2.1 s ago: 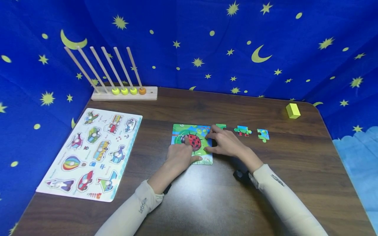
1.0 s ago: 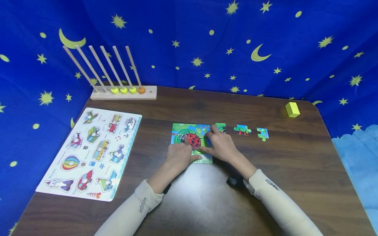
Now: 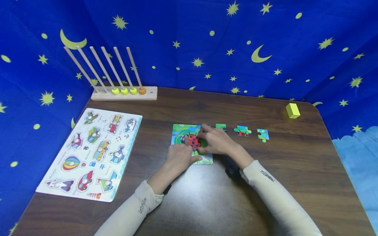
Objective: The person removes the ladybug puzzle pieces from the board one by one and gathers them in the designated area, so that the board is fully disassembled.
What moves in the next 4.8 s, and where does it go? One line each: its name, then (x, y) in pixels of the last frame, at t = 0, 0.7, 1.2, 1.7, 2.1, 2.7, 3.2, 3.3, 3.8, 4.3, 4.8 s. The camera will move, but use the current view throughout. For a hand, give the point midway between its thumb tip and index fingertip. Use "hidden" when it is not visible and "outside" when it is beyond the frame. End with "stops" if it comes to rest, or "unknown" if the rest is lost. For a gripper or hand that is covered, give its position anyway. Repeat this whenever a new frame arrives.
red and light green ladybug rear puzzle piece: (200, 142) (199, 142) (207, 142) (231, 145) (250, 147) (267, 150) (267, 153) stops
left hand: (192, 148) (192, 148) (193, 148) (193, 149) (193, 148) (193, 148) (193, 148) (193, 148) (193, 148) (184, 147) (181, 150)
right hand: (196, 145) (196, 145) (203, 144) (226, 146) (244, 148) (262, 150) (261, 153) (261, 153) (255, 151) (234, 153) (208, 149)

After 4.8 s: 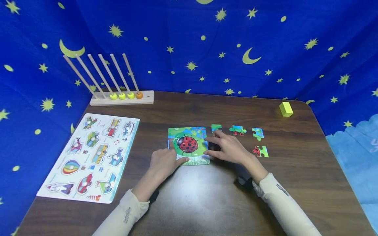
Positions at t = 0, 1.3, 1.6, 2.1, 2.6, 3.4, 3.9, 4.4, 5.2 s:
red black-spotted ladybug body puzzle piece: (188, 144) (187, 144) (188, 143) (188, 144) (189, 144) (232, 146) (239, 146) stops
right hand: (203, 148) (185, 146) (185, 146) (185, 145) (185, 147) (229, 146) (237, 146) (220, 148) (179, 149)

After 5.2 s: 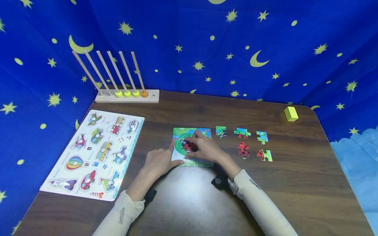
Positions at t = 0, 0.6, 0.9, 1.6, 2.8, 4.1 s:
green ladybug head puzzle piece: (184, 144) (184, 144) (185, 144) (185, 143) (205, 143) (223, 145)
right hand: (183, 149) (182, 150) (182, 149) (182, 146) (204, 145) (212, 152)

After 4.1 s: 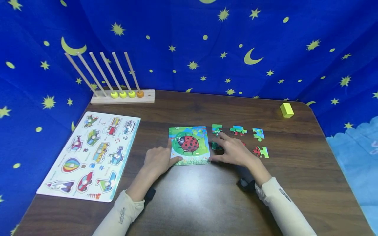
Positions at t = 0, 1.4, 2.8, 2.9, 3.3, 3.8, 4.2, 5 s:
light green and white corner puzzle piece: (202, 156) (201, 157) (243, 165) (251, 167) (266, 170) stops
left hand: (174, 148) (189, 157) (188, 157) (189, 157) (189, 158) (188, 157) (175, 156) (176, 157)
right hand: (208, 150) (198, 156) (240, 165) (248, 167) (262, 171) (250, 169) (213, 165) (190, 157)

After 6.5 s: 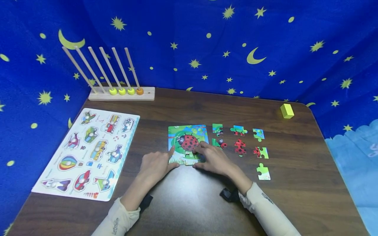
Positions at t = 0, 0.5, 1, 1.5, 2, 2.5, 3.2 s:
green and white grass edge puzzle piece: (191, 157) (226, 163) (242, 166) (243, 167) (244, 168) stops
green leaf and grass corner puzzle piece: (176, 157) (176, 157) (176, 157) (176, 157) (176, 157) (176, 157) (192, 153)
right hand: (192, 160) (226, 164) (242, 168) (243, 168) (214, 161) (175, 155) (189, 153)

